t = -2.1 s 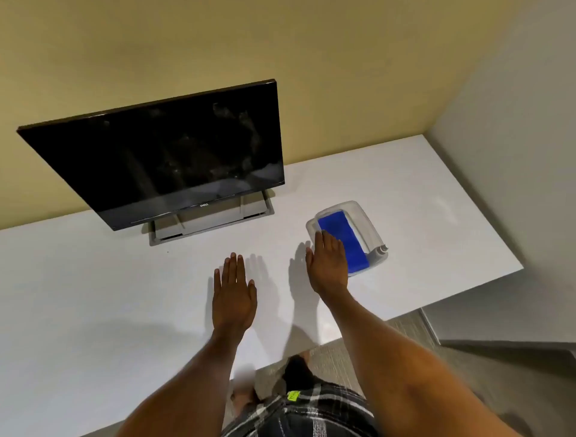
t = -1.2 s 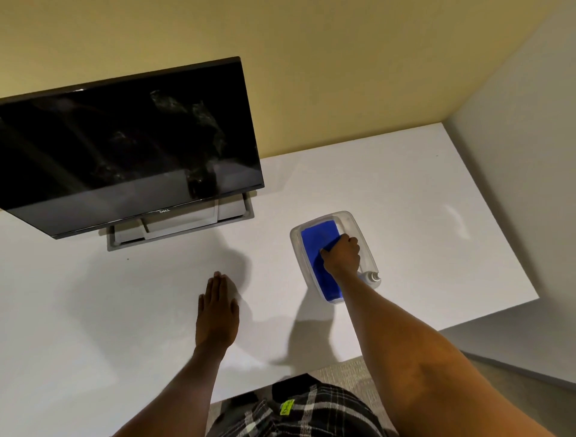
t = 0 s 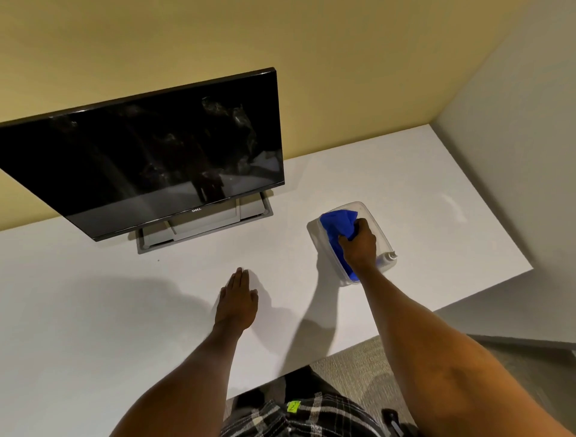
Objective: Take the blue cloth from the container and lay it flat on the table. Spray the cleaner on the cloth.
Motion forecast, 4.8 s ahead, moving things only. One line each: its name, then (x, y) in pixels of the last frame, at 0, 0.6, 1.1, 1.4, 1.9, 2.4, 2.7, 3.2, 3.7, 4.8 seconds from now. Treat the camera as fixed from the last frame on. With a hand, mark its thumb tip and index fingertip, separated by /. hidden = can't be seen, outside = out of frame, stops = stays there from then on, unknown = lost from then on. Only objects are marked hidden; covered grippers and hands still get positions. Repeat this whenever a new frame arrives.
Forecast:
blue cloth: (339, 238) (322, 202) (257, 276) (239, 296) (234, 291) (241, 272) (242, 283) stops
small white spray bottle: (386, 259) (386, 259) (386, 259) (386, 259) (386, 259) (386, 259) (386, 259) (386, 259) (375, 261) (322, 226)
left hand: (251, 288)/(242, 269) (238, 284)/(228, 259) (207, 298)/(196, 275) (197, 309)/(186, 288) (199, 316)/(190, 295) (201, 313)/(189, 292) (212, 309)/(200, 286) (215, 311)/(202, 288) stops
right hand: (345, 238)/(350, 232) (318, 211)/(327, 204) (255, 253)/(259, 245) (234, 282)/(235, 267) (226, 312)/(224, 282) (230, 311)/(229, 284) (240, 299)/(244, 274) (334, 263)/(346, 246) (390, 267)/(387, 255) (312, 234)/(319, 229)

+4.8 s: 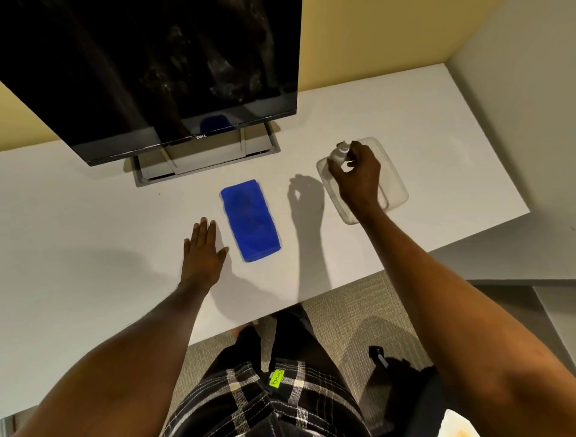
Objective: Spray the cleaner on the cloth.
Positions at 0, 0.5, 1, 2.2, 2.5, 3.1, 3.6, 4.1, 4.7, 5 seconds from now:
small white spray bottle: (339, 155) (285, 190) (261, 216) (244, 197) (246, 198) (270, 221) (280, 217) (293, 212) (329, 212) (331, 212)
right hand: (332, 160)/(339, 155) (277, 196)/(292, 174) (252, 219)/(261, 196) (233, 193)/(245, 213) (241, 190)/(249, 210) (270, 233)/(261, 211) (273, 236)/(265, 215) (285, 213)/(303, 183) (319, 216)/(328, 206) (321, 218)/(331, 206)

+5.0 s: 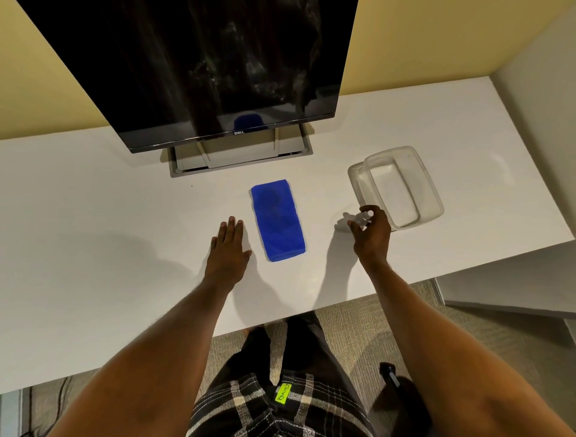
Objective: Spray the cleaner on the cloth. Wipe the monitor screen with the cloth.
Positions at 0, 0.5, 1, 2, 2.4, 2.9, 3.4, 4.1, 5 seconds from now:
blue cloth: (278, 221) (278, 221) (278, 221) (284, 216) (305, 166) (355, 30) outside (320, 21) (315, 91)
left hand: (248, 249)/(236, 220) (248, 248)/(236, 220) (247, 248)/(235, 220) (245, 228)/(234, 204) (259, 153)/(247, 121) outside outside outside outside
right hand: (350, 225)/(362, 213) (340, 243)/(363, 235) (284, 216)/(301, 207) (279, 197)/(289, 189) (314, 144)/(314, 136) outside (347, 1)/outside (333, 34)/outside (330, 92)/(300, 88)

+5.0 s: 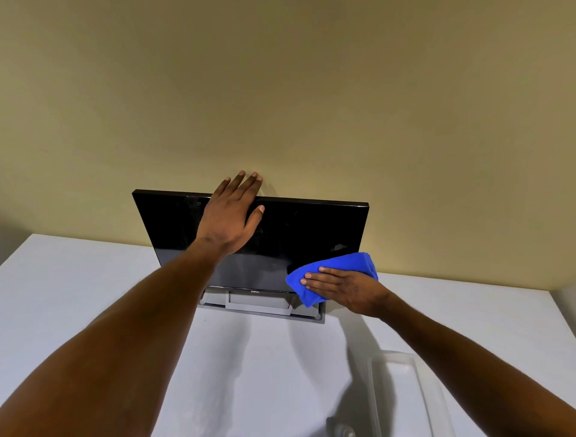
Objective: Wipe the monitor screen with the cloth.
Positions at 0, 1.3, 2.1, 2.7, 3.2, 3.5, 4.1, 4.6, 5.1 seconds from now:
blue cloth: (330, 275) (305, 282) (356, 225) (294, 287) (357, 300) (335, 298) (347, 235) (335, 235) (315, 234)
left hand: (259, 204)/(256, 178) (261, 200)/(256, 178) (265, 204)/(257, 177) (265, 207)/(256, 177) (266, 207)/(256, 179) (266, 208)/(256, 179) (265, 209)/(256, 180) (258, 207)/(255, 178) (183, 202)/(182, 177)
right hand: (338, 286)/(309, 279) (308, 297)/(281, 288) (357, 239)/(330, 215) (290, 306)/(271, 291) (364, 311)/(332, 301) (337, 311)/(308, 298) (357, 246)/(340, 213) (330, 247)/(314, 215) (309, 241)/(301, 208)

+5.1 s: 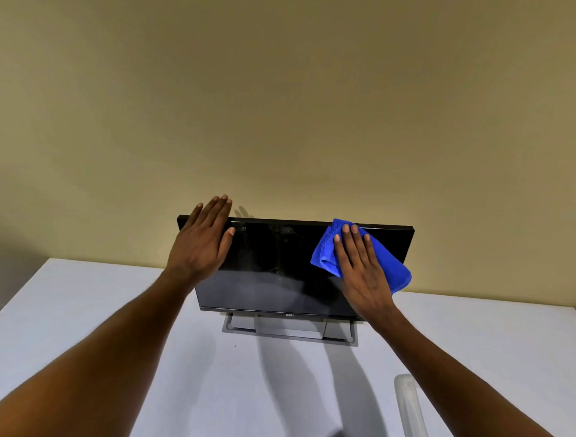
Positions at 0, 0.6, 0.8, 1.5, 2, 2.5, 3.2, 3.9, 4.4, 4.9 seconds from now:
blue cloth: (359, 256) (289, 252) (282, 272) (350, 265) (310, 268) (288, 305) (397, 281) (328, 282) (322, 289) (396, 248)
right hand: (351, 262)/(346, 230) (280, 261)/(263, 232) (276, 283)/(250, 262) (348, 271)/(321, 249) (306, 281)/(281, 255) (284, 322)/(262, 312) (396, 289)/(361, 281) (320, 291)/(295, 271) (320, 298)/(290, 285) (388, 256)/(392, 220)

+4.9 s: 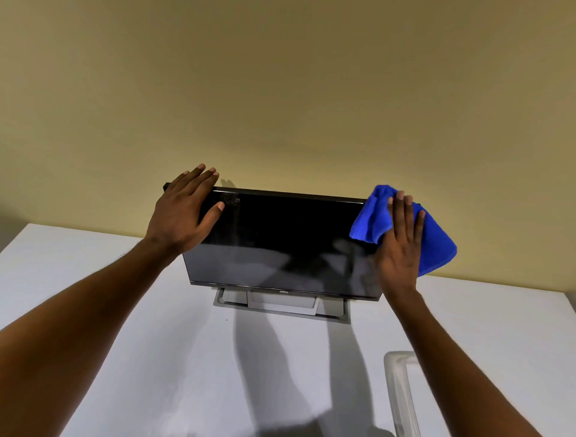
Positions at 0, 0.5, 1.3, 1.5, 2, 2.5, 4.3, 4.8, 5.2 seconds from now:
blue cloth: (403, 230) (325, 229) (376, 267) (353, 284) (354, 287) (355, 290) (322, 296) (245, 294) (236, 313)
right hand: (393, 238)/(403, 199) (302, 234)/(340, 201) (363, 269)/(392, 249) (330, 282)/(355, 281) unknown

